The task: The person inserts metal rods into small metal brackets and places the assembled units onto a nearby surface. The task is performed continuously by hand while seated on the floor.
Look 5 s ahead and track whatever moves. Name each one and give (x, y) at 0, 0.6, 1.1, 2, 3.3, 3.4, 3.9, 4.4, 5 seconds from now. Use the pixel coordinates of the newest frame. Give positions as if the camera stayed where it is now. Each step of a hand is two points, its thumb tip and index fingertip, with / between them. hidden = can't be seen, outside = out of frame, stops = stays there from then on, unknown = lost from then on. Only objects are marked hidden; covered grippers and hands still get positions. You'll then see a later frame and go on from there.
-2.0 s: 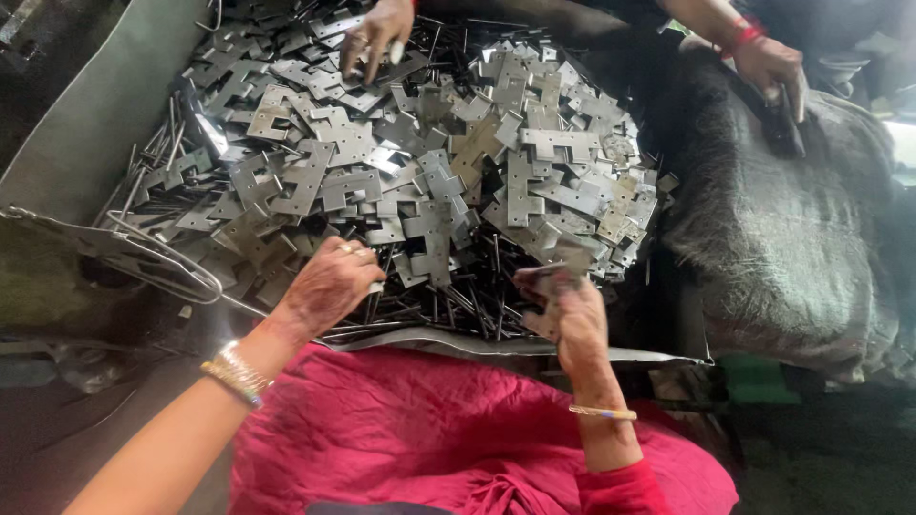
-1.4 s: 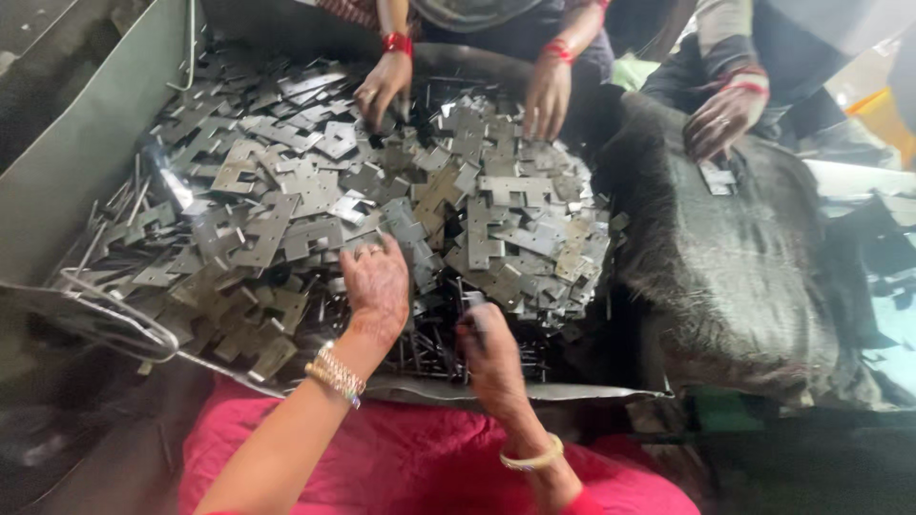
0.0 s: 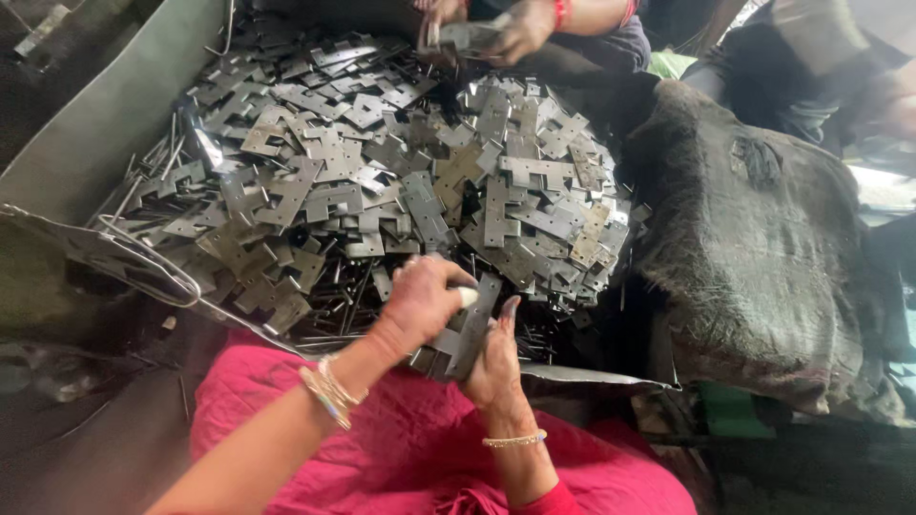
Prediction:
notched metal hinge plate: (477, 326) (450, 319) (736, 255) (772, 267) (772, 267) (772, 267) hidden hidden hidden
notched metal hinge plate: (441, 343) (445, 323) (733, 256) (775, 268) (775, 268) (775, 268) hidden hidden hidden
notched metal hinge plate: hidden hidden hidden (505, 286) (469, 289) (462, 299) (493, 305) (468, 325) (699, 261)
notched metal hinge plate: hidden hidden hidden hidden (331, 254) (375, 266) (453, 306) (450, 349) (700, 260)
thin metal rod: hidden hidden hidden hidden (437, 313) (437, 326) (478, 302) (447, 319) (688, 260)
left hand: (466, 294)/(468, 277) (426, 329)/(447, 305) (341, 210)/(340, 180) (434, 254)/(426, 244) (297, 249)/(297, 236) (345, 252)/(348, 239) (439, 272)/(445, 265) (440, 341)/(437, 324) (326, 207)/(324, 196)
right hand: (507, 303)/(454, 298) (494, 304)/(508, 278) (702, 282)/(726, 278) (513, 306)/(507, 295) (463, 262)/(453, 259) (453, 279)/(443, 271) (482, 296)/(452, 291) (469, 306)/(466, 293) (705, 286)/(714, 282)

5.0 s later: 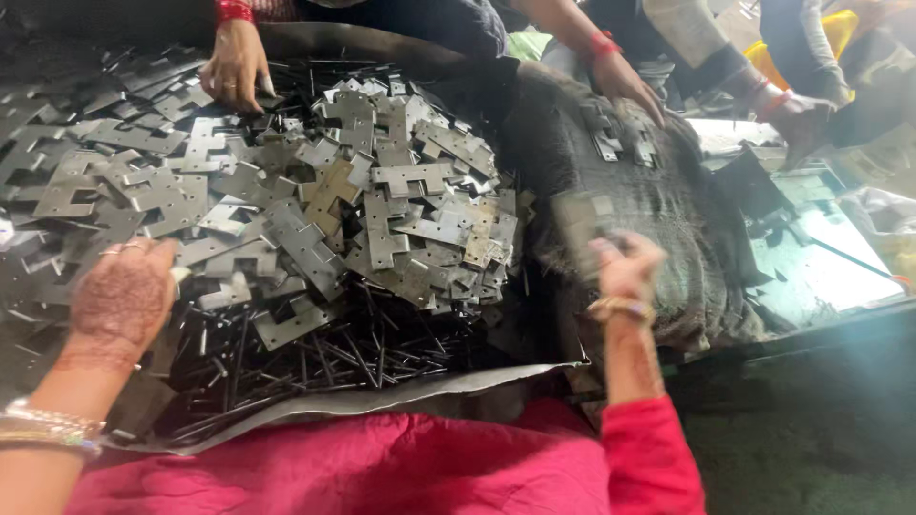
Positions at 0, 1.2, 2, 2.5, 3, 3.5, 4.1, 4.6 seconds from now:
notched metal hinge plate: (584, 229) (638, 245) (638, 245) hidden hidden hidden hidden hidden
notched metal hinge plate: (584, 229) (638, 245) (638, 245) hidden hidden hidden hidden hidden
thin metal rod: (575, 229) (624, 239) hidden hidden hidden hidden hidden hidden
notched metal hinge plate: hidden hidden (399, 405) (378, 389) (466, 352) (385, 432) (660, 244) (649, 262)
notched metal hinge plate: hidden hidden hidden (245, 293) (446, 386) (381, 433) (659, 245) (647, 263)
thin metal rod: hidden hidden (415, 362) (384, 337) (427, 321) (394, 389) hidden hidden
notched metal hinge plate: hidden hidden hidden hidden hidden hidden (335, 309) (318, 385)
left hand: (173, 267)/(168, 254) (293, 336)/(290, 321) (284, 268)/(283, 266) (261, 291)/(264, 283) (426, 329)/(415, 299) (370, 394)/(382, 377) (325, 340)/(317, 323) (337, 406)/(303, 360)
right hand: (596, 249)/(603, 244) (406, 338)/(407, 339) (434, 344)/(415, 342) (398, 323)/(384, 320) (448, 321)/(424, 314) (410, 403)/(404, 361) (667, 246)/(687, 233) (352, 336)/(331, 329)

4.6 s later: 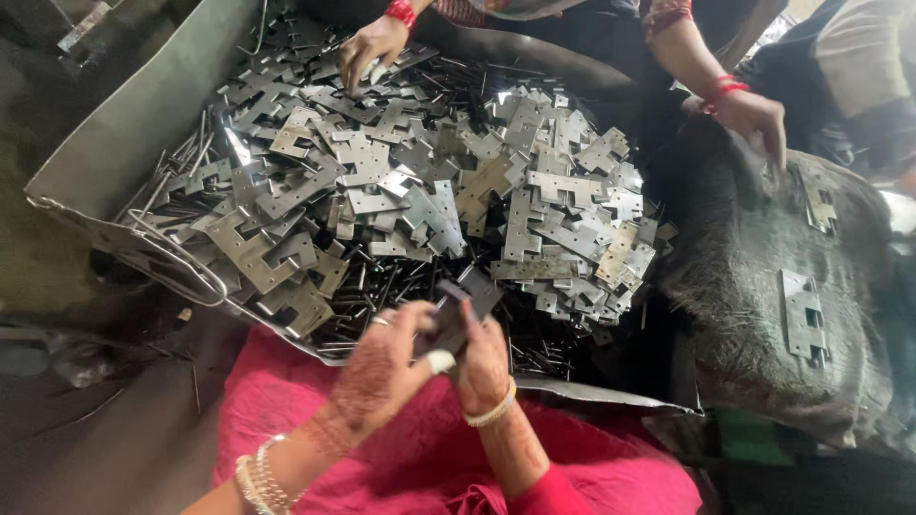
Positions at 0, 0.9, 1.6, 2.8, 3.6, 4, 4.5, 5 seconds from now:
notched metal hinge plate: (465, 308) (510, 309) (489, 347) (694, 260) (773, 306) stops
notched metal hinge plate: hidden hidden (402, 286) (694, 260) (773, 306) stops
thin metal rod: hidden (484, 330) (471, 340) (668, 274) hidden hidden hidden hidden
notched metal hinge plate: hidden hidden hidden hidden (446, 275) (474, 294) (448, 336) (417, 322)
notched metal hinge plate: hidden hidden hidden hidden hidden hidden (428, 305) (413, 323)
left hand: (439, 353)/(425, 304) (408, 255)/(404, 249) (378, 285)/(384, 275) unknown
right hand: (465, 301)/(447, 290) (509, 307)/(498, 306) (496, 323)/(486, 315) (685, 307)/(689, 305) (434, 290)/(449, 293) (465, 295)/(470, 303) (469, 302)/(436, 292) (425, 313)/(446, 281)

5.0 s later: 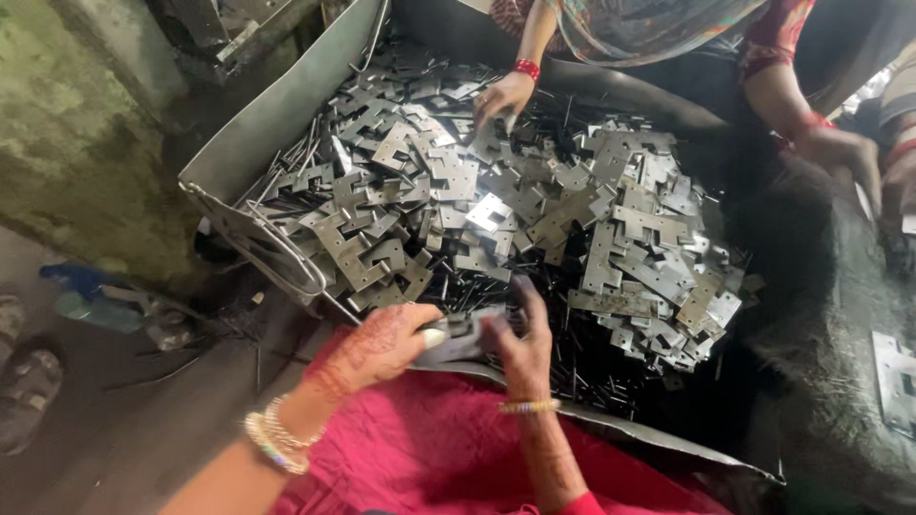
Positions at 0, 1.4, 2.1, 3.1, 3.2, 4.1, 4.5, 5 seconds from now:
notched metal hinge plate: (469, 336) (894, 373) (894, 373) (894, 373) (894, 373) (894, 373) hidden hidden
notched metal hinge plate: (465, 336) (894, 373) (894, 373) (894, 373) (894, 373) (894, 373) hidden hidden
notched metal hinge plate: hidden (461, 296) (546, 373) (554, 380) (541, 375) (570, 405) (885, 370) (883, 372)
notched metal hinge plate: hidden hidden hidden (503, 284) (522, 344) (570, 405) (885, 370) (883, 372)
thin metal rod: hidden hidden (533, 365) (539, 376) (531, 364) (570, 400) hidden hidden
notched metal hinge plate: hidden hidden hidden hidden hidden hidden (442, 343) (450, 410)
left hand: (446, 344)/(445, 340) (376, 246)/(374, 226) (444, 230)/(440, 241) (525, 263)/(520, 253) (535, 304)/(539, 295) (456, 356)/(455, 332) (400, 340)/(403, 321) (424, 365)/(428, 346)
right hand: (489, 329)/(509, 298) (447, 291)/(458, 300) (552, 349)/(545, 341) (569, 352)/(550, 339) (576, 342)/(541, 329) (616, 428)/(614, 404) (894, 384)/outside (466, 400)/(448, 362)

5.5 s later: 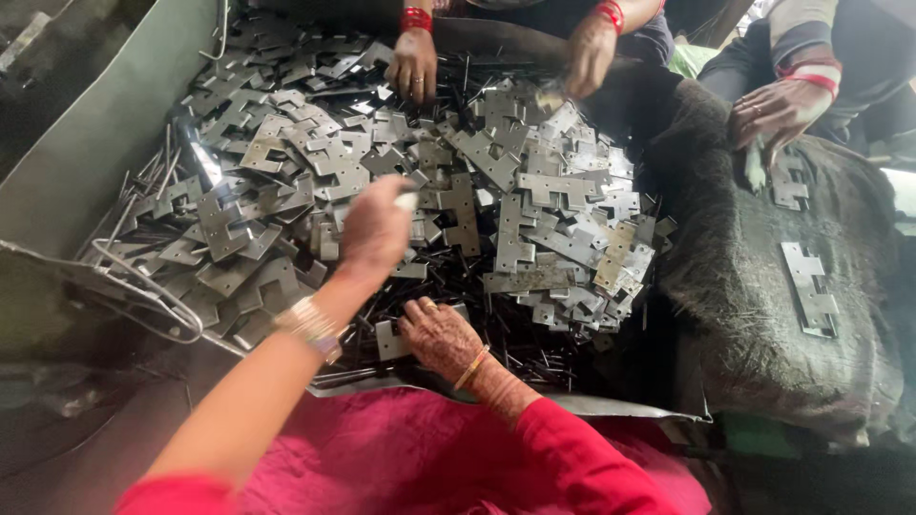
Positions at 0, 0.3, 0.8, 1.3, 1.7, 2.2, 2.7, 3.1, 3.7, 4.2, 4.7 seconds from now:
notched metal hinge plate: (401, 339) (457, 343) (490, 364) (456, 355) (465, 352) (708, 307) (810, 308) stops
notched metal hinge plate: hidden (459, 217) (351, 295) (381, 307) (453, 363) (708, 307) (810, 308) stops
thin metal rod: hidden hidden (479, 349) (447, 338) (445, 341) (695, 304) hidden hidden hidden hidden hidden
notched metal hinge plate: hidden hidden hidden hidden hidden hidden hidden (346, 302) (447, 325) (579, 341) (467, 371)
notched metal hinge plate: hidden hidden hidden hidden hidden hidden hidden hidden hidden (464, 221) (449, 362)
thin metal rod: hidden hidden hidden hidden hidden hidden hidden hidden hidden (546, 351) (428, 385)
left hand: (393, 208)/(400, 194) (448, 187)/(451, 174) (317, 328)/(329, 300) (362, 315)/(357, 302) (431, 364)/(428, 344) (512, 264)/(486, 257) (342, 236)/(347, 205) (327, 291)/(326, 283) (406, 237)/(408, 228) (441, 235)/(432, 229) (484, 306)/(486, 281)
right hand: (413, 336)/(412, 326) (461, 350)/(455, 336) (493, 329)/(480, 328) (469, 318)/(446, 315) (463, 329)/(474, 304) (722, 329)/(732, 318) (699, 295)/(739, 282) (359, 328)/(378, 259) (442, 325)/(444, 325) (581, 311)/(568, 306) (506, 312)/(457, 305)

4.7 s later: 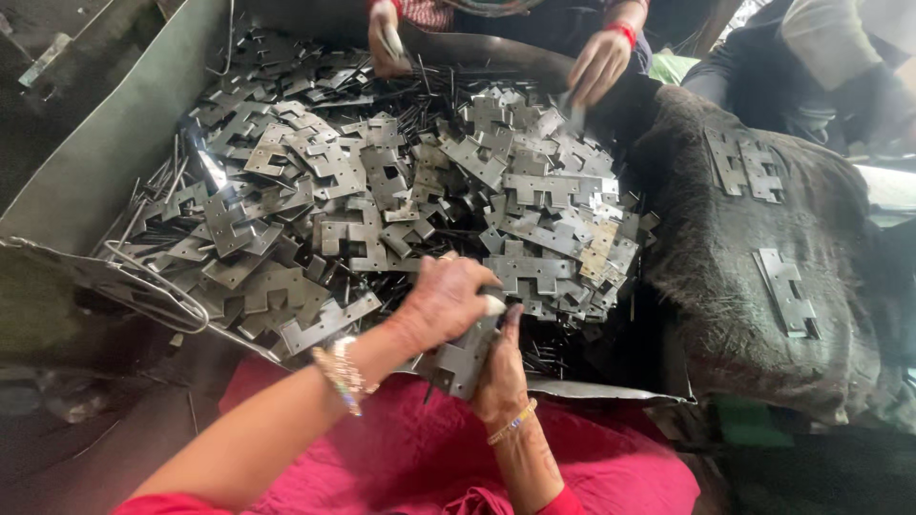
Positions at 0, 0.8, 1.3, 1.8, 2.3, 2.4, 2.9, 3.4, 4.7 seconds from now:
notched metal hinge plate: (472, 360) (496, 370) (812, 286) (798, 282) stops
notched metal hinge plate: (455, 348) (493, 370) (812, 286) (798, 282) stops
thin metal rod: (435, 378) (488, 353) hidden hidden hidden hidden hidden hidden hidden
notched metal hinge plate: hidden (341, 317) (363, 303) (438, 375) (494, 349) (489, 305) (454, 350) (507, 303) (571, 365)
notched metal hinge plate: hidden hidden hidden hidden hidden hidden hidden (399, 287) (573, 366)
thin metal rod: hidden hidden hidden hidden hidden hidden hidden (492, 325) (559, 346)
left hand: (489, 299)/(491, 278) (467, 369)/(464, 360) (339, 324)/(339, 300) (437, 372)/(447, 351) (453, 421)/(460, 381) (406, 365)/(409, 338) (435, 271)/(436, 250) (384, 270)/(389, 250) (406, 264)/(407, 257)
right hand: (510, 309)/(463, 302) (546, 332)/(547, 305) (851, 269)/(869, 252) (438, 371)/(426, 336) (478, 321)/(473, 316) (477, 327)/(482, 324) (474, 351)/(475, 351) (489, 311)/(482, 308) (571, 363)/(570, 356)

